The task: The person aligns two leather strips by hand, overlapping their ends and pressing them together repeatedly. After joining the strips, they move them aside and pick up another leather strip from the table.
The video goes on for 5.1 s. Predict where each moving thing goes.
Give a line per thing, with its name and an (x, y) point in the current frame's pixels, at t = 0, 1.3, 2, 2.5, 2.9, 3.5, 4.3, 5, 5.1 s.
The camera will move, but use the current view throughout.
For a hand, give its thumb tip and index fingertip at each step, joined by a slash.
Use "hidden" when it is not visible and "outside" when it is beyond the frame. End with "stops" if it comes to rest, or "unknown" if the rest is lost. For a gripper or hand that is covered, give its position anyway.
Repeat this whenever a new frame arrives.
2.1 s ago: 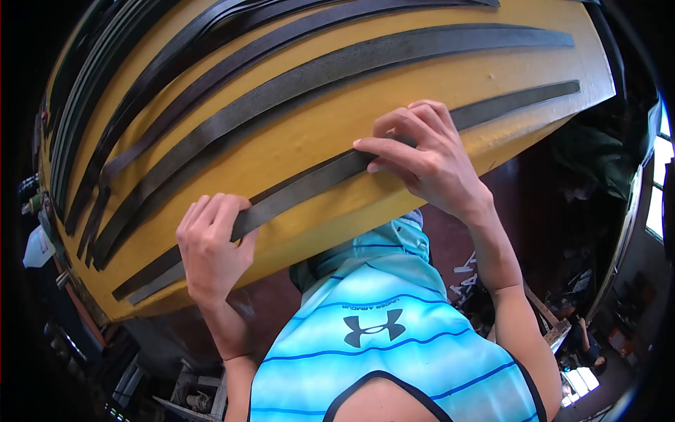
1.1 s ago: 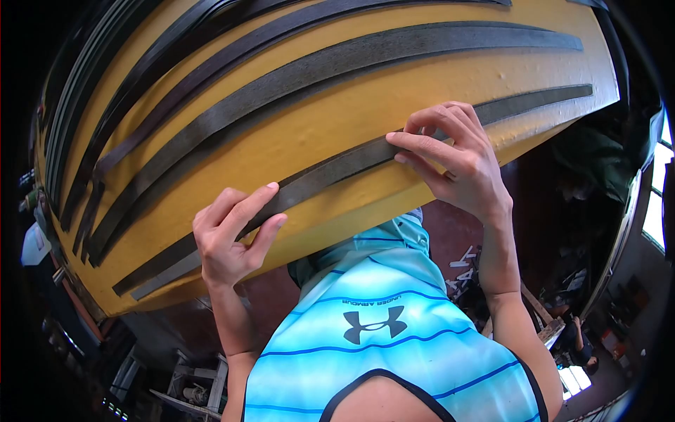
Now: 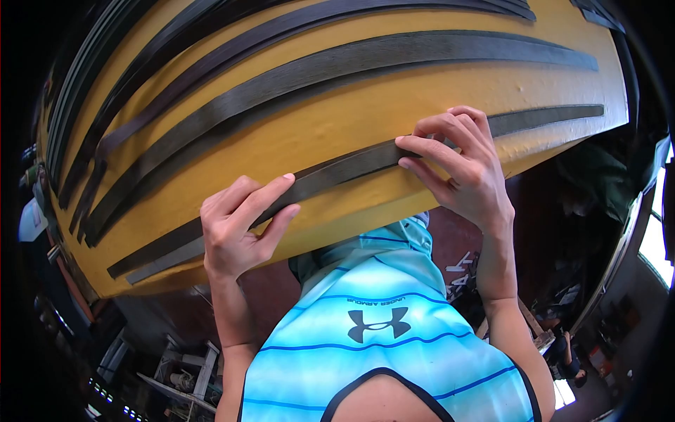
dark gray leather strip: (359, 164) (342, 169) (326, 175) (354, 165) (403, 150) (414, 142) (415, 144) (395, 157) (395, 157)
black-brown leather strip: (352, 155) (337, 161) (322, 166) (350, 157) (400, 142) (412, 135) (413, 137) (390, 147) (390, 148)
left hand: (290, 205)/(291, 177) (290, 204)/(292, 176) (293, 201)/(292, 178) (292, 202)/(292, 178) (292, 203)/(291, 177) (245, 232)/(239, 213) (230, 222)/(212, 217) (289, 222)/(279, 188) (286, 219)/(277, 187)

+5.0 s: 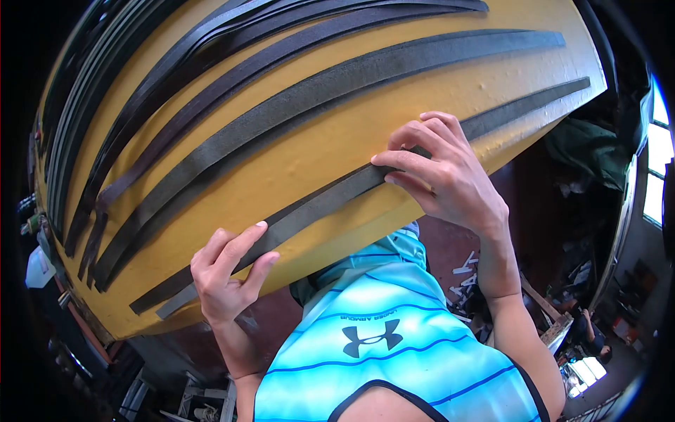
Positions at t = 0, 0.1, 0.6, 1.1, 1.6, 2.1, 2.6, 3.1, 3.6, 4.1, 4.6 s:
dark gray leather strip: (362, 180) (362, 180) (357, 184) (346, 187) (338, 193) (331, 197) (322, 201) (318, 204) (323, 200) (354, 185) (395, 161)
black-brown leather strip: (355, 172) (356, 173) (350, 176) (340, 180) (333, 185) (325, 191) (315, 196) (312, 198) (319, 194) (351, 178) (391, 156)
left hand: (276, 254)/(260, 225) (273, 252)/(258, 224) (276, 248)/(263, 222) (277, 247)/(265, 222) (276, 249)/(267, 222) (276, 247)/(268, 222) (276, 244)/(266, 220) (278, 241)/(269, 219) (277, 239)/(268, 223) (277, 240)/(269, 218) (277, 241)/(274, 210)
right hand: (393, 179)/(383, 163) (392, 179)/(383, 161) (377, 184)/(372, 166) (361, 195)/(352, 175) (361, 193)/(352, 177) (343, 205)/(333, 192) (331, 207)/(321, 197) (326, 212)/(312, 199) (308, 253)/(281, 215) (417, 168)/(420, 124) (311, 224)/(298, 201)

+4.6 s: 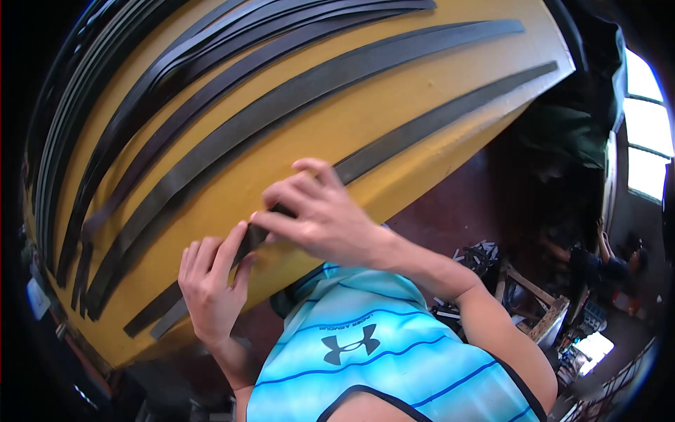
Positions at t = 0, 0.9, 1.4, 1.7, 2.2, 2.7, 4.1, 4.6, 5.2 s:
dark gray leather strip: (350, 169) (340, 173) (339, 176) (329, 182) (320, 187) (313, 193) (315, 191) (396, 140) (422, 126)
black-brown leather strip: (346, 164) (335, 168) (333, 171) (324, 177) (315, 182) (308, 187) (310, 185) (392, 134) (419, 120)
left hand: (246, 257)/(238, 227) (239, 277)/(220, 247) (240, 274)/(221, 246) (236, 273)/(220, 248) (234, 269)/(222, 246) (232, 267)/(221, 242) (235, 266)/(226, 244) (256, 245)/(249, 221) (220, 268)/(211, 253)
right hand: (275, 238)/(259, 217) (344, 193)/(322, 175) (332, 197)/(323, 183) (320, 202)/(309, 188) (311, 211)/(297, 197) (297, 221)/(281, 207) (315, 250)/(296, 200) (301, 223)/(281, 205) (310, 208)/(297, 190)

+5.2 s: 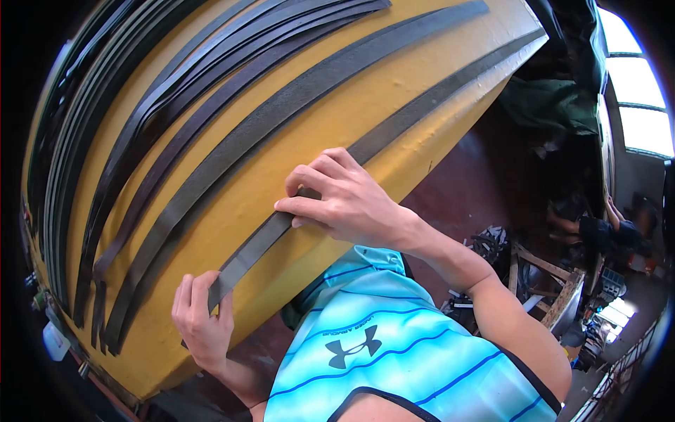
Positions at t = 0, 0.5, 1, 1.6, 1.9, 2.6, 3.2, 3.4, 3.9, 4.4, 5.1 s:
dark gray leather strip: (392, 128) (397, 124) (347, 161) (341, 167) (337, 168) (323, 183) (313, 190) (315, 189) (317, 186) (317, 186) (360, 154)
black-brown leather strip: (388, 122) (393, 119) (342, 156) (336, 163) (332, 164) (319, 178) (309, 186) (311, 185) (314, 181) (312, 182) (357, 150)
left hand: (225, 291)/(213, 278) (218, 301)/(200, 290) (235, 300)/(215, 279) (235, 293)/(221, 270) (234, 291)/(222, 269) (233, 290)/(222, 268) (234, 287)/(223, 267) (235, 286)/(225, 267) (233, 286)/(223, 264) (235, 285)/(224, 264) (231, 290)/(223, 268)
right hand: (297, 225)/(282, 209) (299, 226)/(283, 208) (327, 204)/(306, 189) (312, 213)/(295, 203) (312, 214)/(295, 202) (298, 226)/(282, 213) (285, 237)/(267, 226) (284, 236)/(266, 227) (275, 243)/(257, 232) (263, 259)/(246, 245) (302, 261)/(278, 215)

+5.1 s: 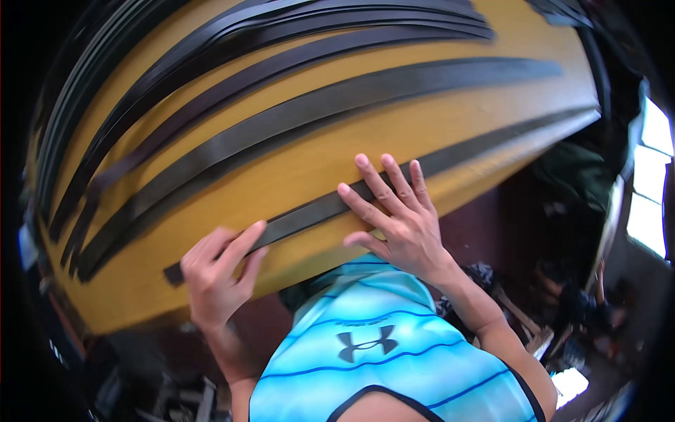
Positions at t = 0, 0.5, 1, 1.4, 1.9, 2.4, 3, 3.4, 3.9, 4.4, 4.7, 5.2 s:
dark gray leather strip: (443, 159) (453, 160) (454, 156) (439, 160) (430, 162) (420, 165) (426, 166) (414, 169) (411, 172) (409, 172) (409, 172) (395, 176)
black-brown leather strip: (441, 154) (451, 155) (451, 150) (435, 155) (427, 156) (417, 159) (422, 159) (411, 163) (407, 167) (406, 165) (406, 165) (392, 171)
left hand: (255, 251)/(258, 226) (263, 242)/(279, 213) (261, 242)/(270, 223) (252, 246)/(262, 231) (254, 246)/(261, 231) (254, 244)/(262, 229) (254, 245)/(262, 230) (238, 253)/(242, 240) (242, 255)/(247, 240) (241, 256)/(249, 238) (240, 254)/(246, 237) (231, 260)/(221, 235)
right hand: (344, 242)/(338, 188) (329, 223)/(321, 197) (362, 202)/(353, 182) (344, 216)/(332, 199) (321, 218)/(312, 204) unknown

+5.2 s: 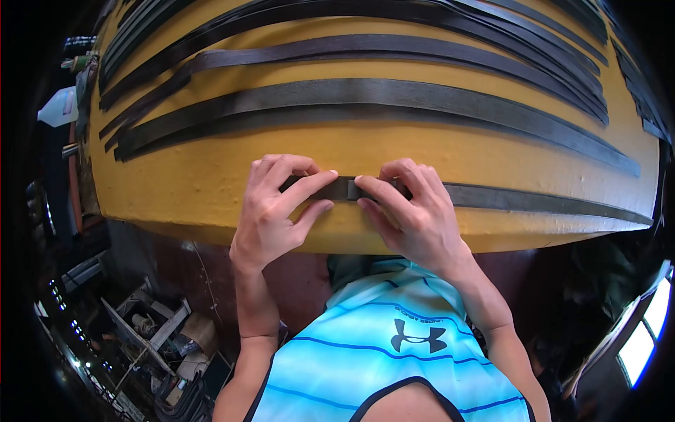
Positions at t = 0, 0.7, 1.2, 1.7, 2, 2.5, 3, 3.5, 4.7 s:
dark gray leather strip: (523, 200) (550, 205) (407, 195) (388, 187) (387, 188) (405, 181) (429, 194) (482, 204) outside
black-brown leather strip: (523, 195) (548, 199) (396, 189) (377, 183) (376, 184) (393, 177) (419, 189) (475, 200) outside
left hand: (321, 205)/(332, 175) (310, 201)/(310, 180) (149, 193)/(143, 183) (322, 227)/(308, 180) (188, 205)/(180, 178) (417, 228)/(409, 176) (214, 191)/(199, 165) (350, 205)/(353, 170) (98, 100)/(96, 70)
right hand: (371, 204)/(367, 185) (350, 226)/(340, 194) (421, 226)/(412, 200) (418, 224)/(410, 197) (418, 224)/(409, 198) (420, 218)/(413, 194) (543, 223)/(550, 207) (432, 264)/(428, 247) unknown

